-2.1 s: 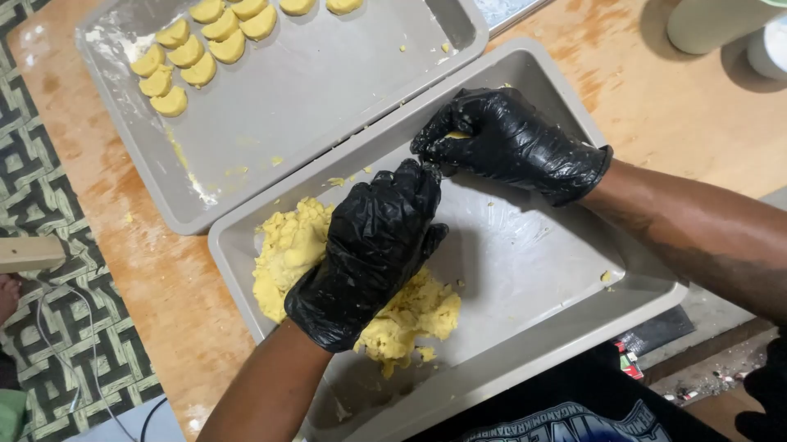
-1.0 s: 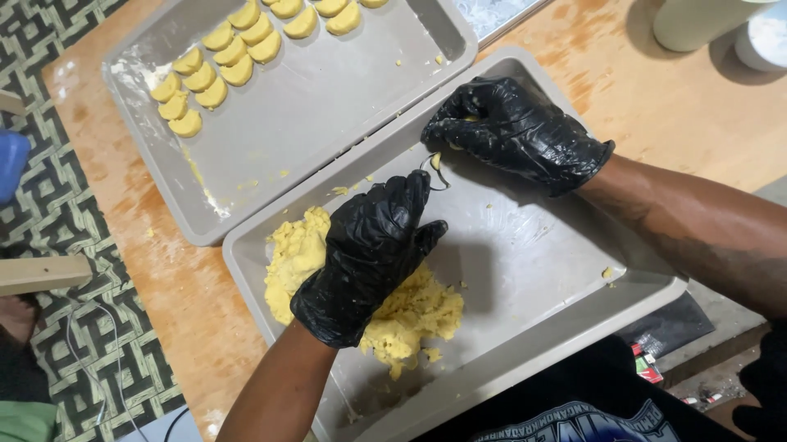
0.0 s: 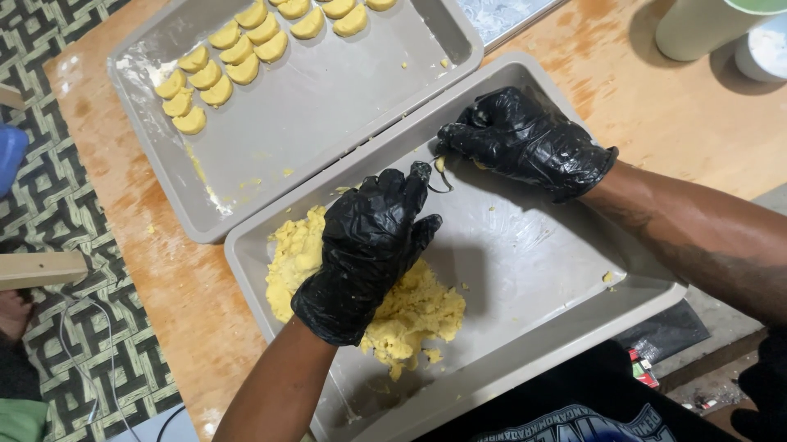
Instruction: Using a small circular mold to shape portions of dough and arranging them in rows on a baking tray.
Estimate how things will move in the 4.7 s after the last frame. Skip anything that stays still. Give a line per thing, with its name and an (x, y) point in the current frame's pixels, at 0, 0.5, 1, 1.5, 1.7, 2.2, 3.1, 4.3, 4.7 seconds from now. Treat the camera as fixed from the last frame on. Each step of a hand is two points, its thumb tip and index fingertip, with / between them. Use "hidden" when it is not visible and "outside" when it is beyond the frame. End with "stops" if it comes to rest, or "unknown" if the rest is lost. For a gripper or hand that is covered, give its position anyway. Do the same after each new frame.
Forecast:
small metal cookie mold: (439, 177) (435, 180) (435, 176) (430, 178) (429, 176) (431, 175) (425, 175) (417, 165) (421, 171)
small portion of yellow dough: hidden hidden (467, 118) (461, 143) (454, 144) (439, 163) (464, 140) (442, 123) (451, 135)
left hand: (433, 230)/(422, 172) (434, 230)/(424, 176) (426, 197)/(407, 187) (439, 221)/(437, 175) (442, 227)/(441, 186) (445, 245)/(435, 193) (439, 216)/(431, 192) (442, 219)/(433, 157) (442, 218)/(431, 175)
right hand: (444, 143)/(450, 148) (436, 169)/(441, 174) (460, 126)/(444, 130) (442, 162)/(425, 157) (432, 165)/(411, 152) (426, 171)/(413, 156) (442, 121)/(442, 132) (450, 123)/(425, 124) (453, 166)/(429, 150)

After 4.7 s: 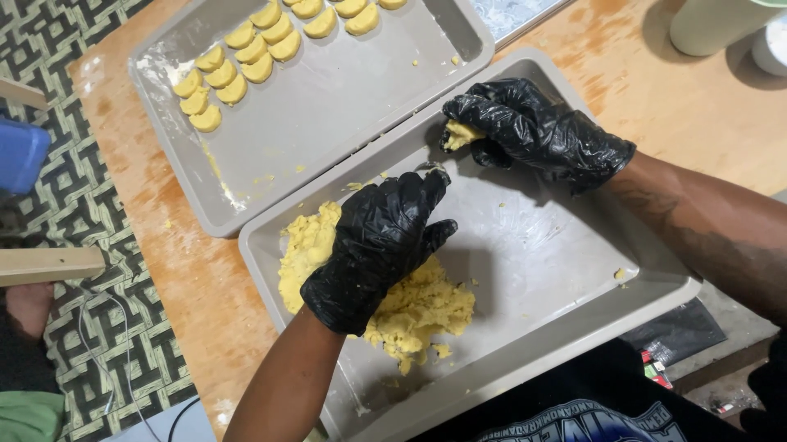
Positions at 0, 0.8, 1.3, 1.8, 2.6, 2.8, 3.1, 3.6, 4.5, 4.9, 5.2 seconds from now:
small metal cookie mold: (430, 169) (434, 188) (437, 177) (432, 181) (431, 183) (432, 183) (433, 184) (434, 188) (435, 190) (434, 185) (436, 184)
small portion of yellow dough: (460, 133) (472, 138) (465, 149) (468, 145) (454, 147) (459, 135) (452, 162) (451, 170) (445, 183) stops
left hand: (451, 216)/(440, 173) (435, 212)/(426, 184) (436, 217)/(424, 172) (439, 227)/(427, 186) (440, 217)/(417, 175) (434, 212)/(416, 174) (440, 222)/(423, 179) stops
right hand: (462, 163)/(438, 147) (470, 142)/(449, 163) (454, 161)/(436, 135) (437, 147)/(440, 150) (428, 144)/(427, 146) (423, 152)/(417, 143) (440, 159)/(431, 154) (427, 192)/(417, 174) (440, 192)/(428, 181) (443, 185)/(435, 169) (448, 169)/(447, 164)

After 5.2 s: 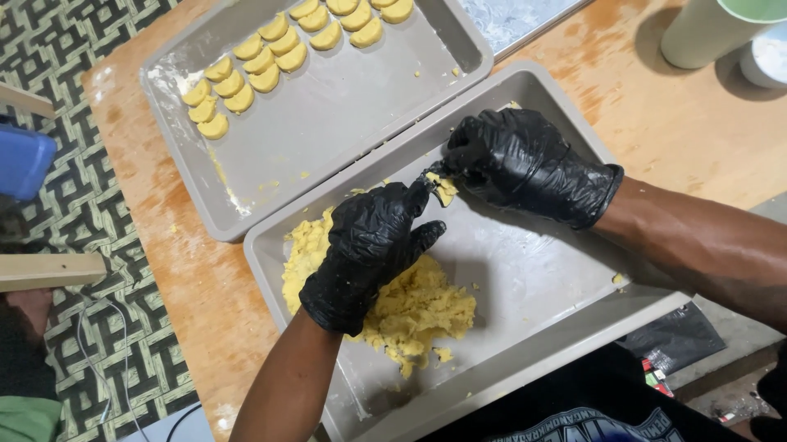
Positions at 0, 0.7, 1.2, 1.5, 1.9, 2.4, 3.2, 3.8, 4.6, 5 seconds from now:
left hand: (439, 229)/(428, 183) (439, 229)/(429, 182) (439, 220)/(425, 201) (437, 219)/(423, 200) (437, 222)/(424, 193) (438, 221)/(424, 198) (439, 229)/(433, 183) stops
right hand: (451, 175)/(450, 170) (450, 180)/(457, 175) (457, 190)/(446, 180) (452, 190)/(444, 183) (451, 200)/(449, 188) (447, 179)/(438, 176) (443, 166)/(433, 151) (444, 180)/(419, 156) (432, 179)/(413, 158) (445, 169)/(428, 142)

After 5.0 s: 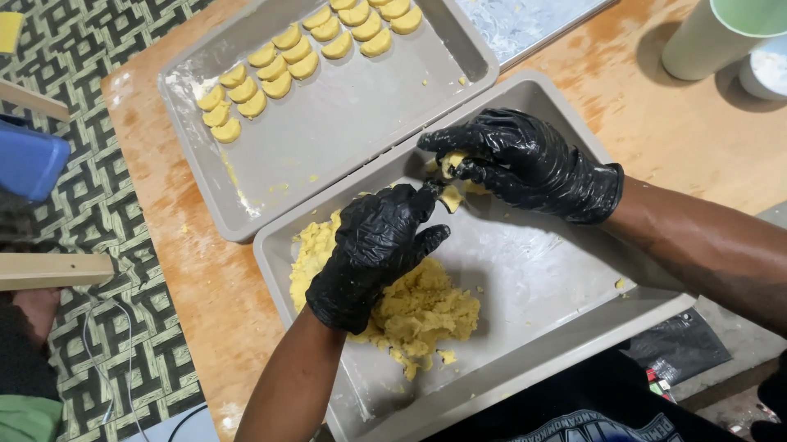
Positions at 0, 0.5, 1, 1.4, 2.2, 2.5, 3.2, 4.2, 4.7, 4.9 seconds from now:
small metal cookie mold: (448, 196) (445, 197) (446, 198) (445, 197) (445, 193) (435, 196) (431, 197) (433, 199) (434, 199) (441, 198)
left hand: (446, 232)/(438, 191) (447, 226)/(439, 183) (442, 230)/(434, 192) (440, 228)/(418, 216) (438, 223)/(428, 204) (430, 223)/(418, 206) stops
right hand: (450, 172)/(433, 145) (455, 199)/(447, 185) (438, 190)/(428, 172) (424, 181)/(417, 157) (443, 173)/(441, 165) (440, 191)/(421, 174) (425, 197)/(436, 185) (426, 193)/(426, 182) (426, 189)/(430, 179) (434, 175)/(436, 163)

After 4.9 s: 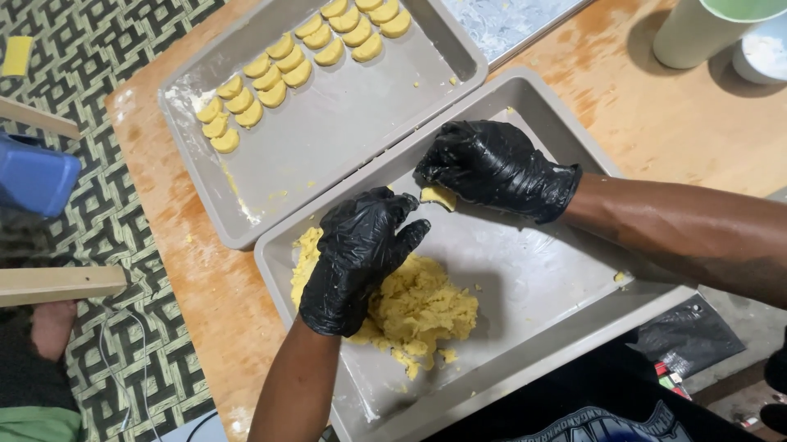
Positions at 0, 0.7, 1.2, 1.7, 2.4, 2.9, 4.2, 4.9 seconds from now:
small metal cookie mold: (435, 199) (438, 201) (433, 199) (421, 198) (413, 204) (425, 208) (432, 198) (431, 200)
small portion of yellow dough: (438, 196) (442, 201) hidden hidden (413, 202) (429, 198) stops
right hand: (426, 177)/(428, 165) (427, 191)/(428, 178) (417, 192)/(416, 182) (424, 199)/(419, 191) (423, 210)/(422, 205) (419, 212)/(408, 182) (448, 208)/(451, 189) (443, 207)/(421, 186)

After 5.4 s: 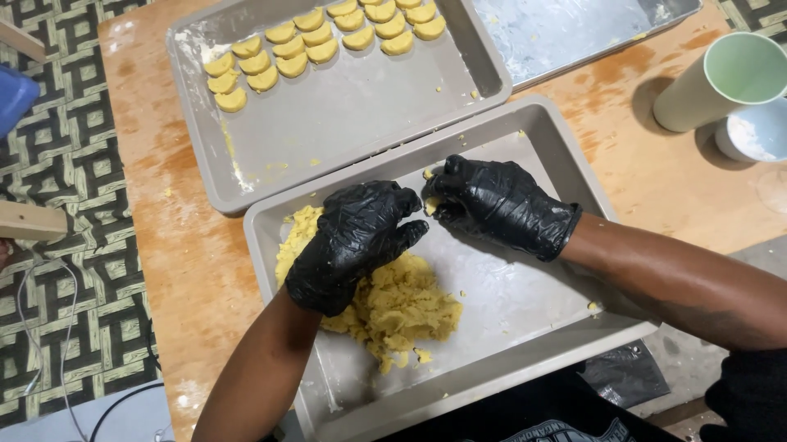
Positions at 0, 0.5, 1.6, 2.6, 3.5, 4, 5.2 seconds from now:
small metal cookie mold: (433, 205) (426, 204) (443, 206) (434, 227) (424, 160) (409, 152) (414, 161)
small portion of yellow dough: (432, 205) hidden (444, 205) (434, 227) (424, 160) (406, 153) (414, 161)
left hand: (422, 226)/(417, 203) (426, 224)/(418, 208) (418, 224)/(415, 205) (420, 217)/(418, 201) (428, 193)/(422, 132) (416, 159)/(406, 130) (417, 166)/(410, 133)
right hand: (435, 208)/(432, 189) (426, 214)/(425, 202) (448, 223)/(456, 198) (439, 241)/(419, 197) (434, 133)/(428, 130) (445, 137)/(426, 118) (424, 164)/(410, 144)

